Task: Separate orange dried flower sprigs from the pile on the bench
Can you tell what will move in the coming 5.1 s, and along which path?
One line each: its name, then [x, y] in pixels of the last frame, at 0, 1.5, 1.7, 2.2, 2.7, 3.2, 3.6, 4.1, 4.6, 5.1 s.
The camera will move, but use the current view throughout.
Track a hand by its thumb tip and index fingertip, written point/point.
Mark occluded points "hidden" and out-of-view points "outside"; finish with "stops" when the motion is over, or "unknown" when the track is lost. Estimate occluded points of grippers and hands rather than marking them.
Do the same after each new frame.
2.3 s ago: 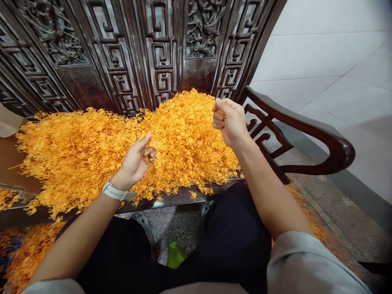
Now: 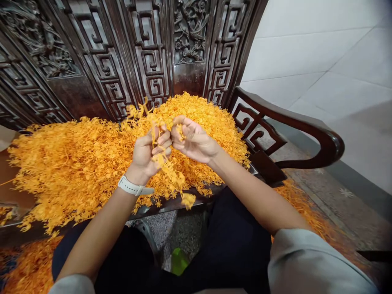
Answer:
orange branching flower sprig: [159, 147] [162, 153] [150, 147] [168, 160] [173, 151] [180, 158] [180, 160] [174, 168] [172, 173] [164, 175]
left hand: [161, 126]/[161, 132] [175, 152]/[171, 162] [170, 144]/[170, 156] [179, 151]/[182, 150] [184, 142]/[178, 134] [185, 144]/[182, 146] [188, 141]/[181, 155] [190, 151]/[178, 164] [183, 153]/[169, 170] [154, 142]/[155, 160]
right hand: [182, 128]/[175, 122] [193, 142]/[190, 138] [204, 114]/[202, 117] [190, 114]/[189, 123] [181, 116]/[185, 130] [186, 113]/[184, 128] unknown

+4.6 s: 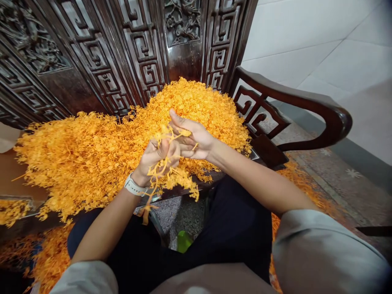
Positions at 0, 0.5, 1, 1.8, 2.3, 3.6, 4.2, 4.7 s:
orange branching flower sprig: [167, 159] [159, 163] [160, 152] [165, 126] [164, 127] [169, 131] [172, 139] [175, 141]
left hand: [173, 138]/[164, 157] [145, 129]/[150, 149] [180, 143]/[164, 153] [161, 125]/[159, 130] [174, 132]/[165, 128] [183, 131]/[177, 139] [173, 124]/[169, 140] [178, 139]/[166, 144]
right hand: [166, 110]/[183, 135] [170, 104]/[182, 134] [189, 99]/[187, 107] [172, 115]/[173, 115] [163, 114]/[170, 129] [170, 102]/[180, 126] [163, 107]/[174, 131] [163, 108]/[175, 129]

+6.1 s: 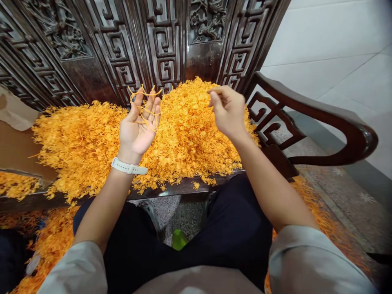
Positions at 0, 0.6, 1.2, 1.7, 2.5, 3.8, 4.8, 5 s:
orange branching flower sprig: [144, 106] [149, 95] [157, 101] [188, 148] [147, 109] [133, 107] [158, 144] [144, 114]
left hand: [135, 101]/[144, 87] [162, 106]/[168, 113] [187, 126]/[182, 122] [190, 134]/[189, 134] [156, 101]/[156, 138] [125, 99]/[133, 120] [171, 130]/[158, 148] [161, 119]/[155, 135]
right hand: [208, 93]/[205, 98] [182, 111]/[186, 115] [187, 104]/[189, 111] [190, 99]/[187, 119] [241, 73]/[223, 101] [190, 113]/[189, 97] [234, 78]/[235, 91] [261, 67]/[238, 86]

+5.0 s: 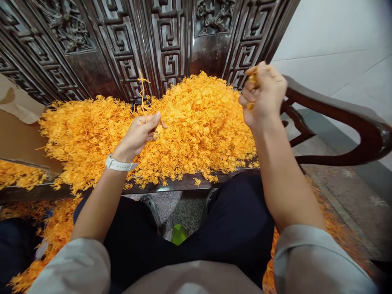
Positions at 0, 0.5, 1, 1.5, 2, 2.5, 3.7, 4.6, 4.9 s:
orange branching flower sprig: [146, 108] [158, 106] [174, 114] [151, 106] [167, 123] [167, 137] hidden hidden hidden
left hand: [163, 113]/[157, 129] [183, 109]/[180, 120] [192, 115]/[182, 126] [178, 114]/[170, 127] [185, 127]/[174, 138] [184, 137]/[177, 145] [134, 125]/[133, 127] [133, 125]/[137, 121] [132, 124]/[131, 115]
right hand: [269, 59]/[244, 80] [189, 103]/[179, 110] [205, 86]/[195, 108] [209, 92]/[206, 98] [195, 100]/[199, 110] [230, 86]/[231, 82] [181, 103]/[174, 102] [141, 98]/[146, 98] [139, 87]/[140, 90]

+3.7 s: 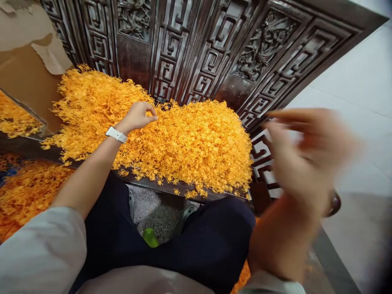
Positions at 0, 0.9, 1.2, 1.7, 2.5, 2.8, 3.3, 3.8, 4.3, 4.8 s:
orange branching flower sprig: hidden hidden hidden hidden [196, 83] [222, 55] [208, 32] [242, 88] [291, 96] [299, 100]
left hand: [158, 118]/[156, 119] [157, 117]/[159, 116] [157, 116]/[157, 108] [158, 120]/[154, 100] [154, 122]/[150, 111] [172, 110]/[167, 99] [174, 101]/[170, 96] [159, 109]/[155, 90] [181, 135]/[185, 127] [166, 107]/[170, 93]
right hand: [232, 121]/[225, 117] [170, 97]/[173, 99] [174, 88]/[174, 91] [165, 83]/[169, 96] [238, 17]/[230, 45] outside/[254, 2] unknown

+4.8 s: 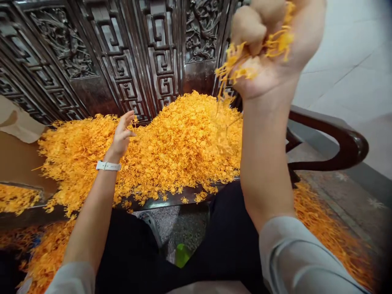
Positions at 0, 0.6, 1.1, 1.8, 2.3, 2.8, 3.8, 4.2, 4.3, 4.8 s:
orange branching flower sprig: [242, 69] [204, 88] [195, 113] [156, 86] [145, 93] [181, 96] [188, 136] [158, 114] [153, 115] [167, 130]
left hand: [135, 128]/[134, 114] [172, 129]/[171, 132] [182, 129]/[179, 137] [144, 116]/[146, 123] [157, 116]/[160, 123] [176, 129]/[176, 143] [197, 129]/[187, 134] [172, 131]/[163, 135] [164, 128]/[157, 133] [170, 133]/[168, 132]
right hand: outside/[297, 3] [211, 25]/[209, 61] [217, 62]/[211, 82] [212, 79]/[215, 94] [179, 78]/[161, 101] [180, 82]/[181, 100] [196, 103]/[194, 124] [225, 86]/[223, 111] [222, 83]/[221, 104] [174, 123]/[180, 133]

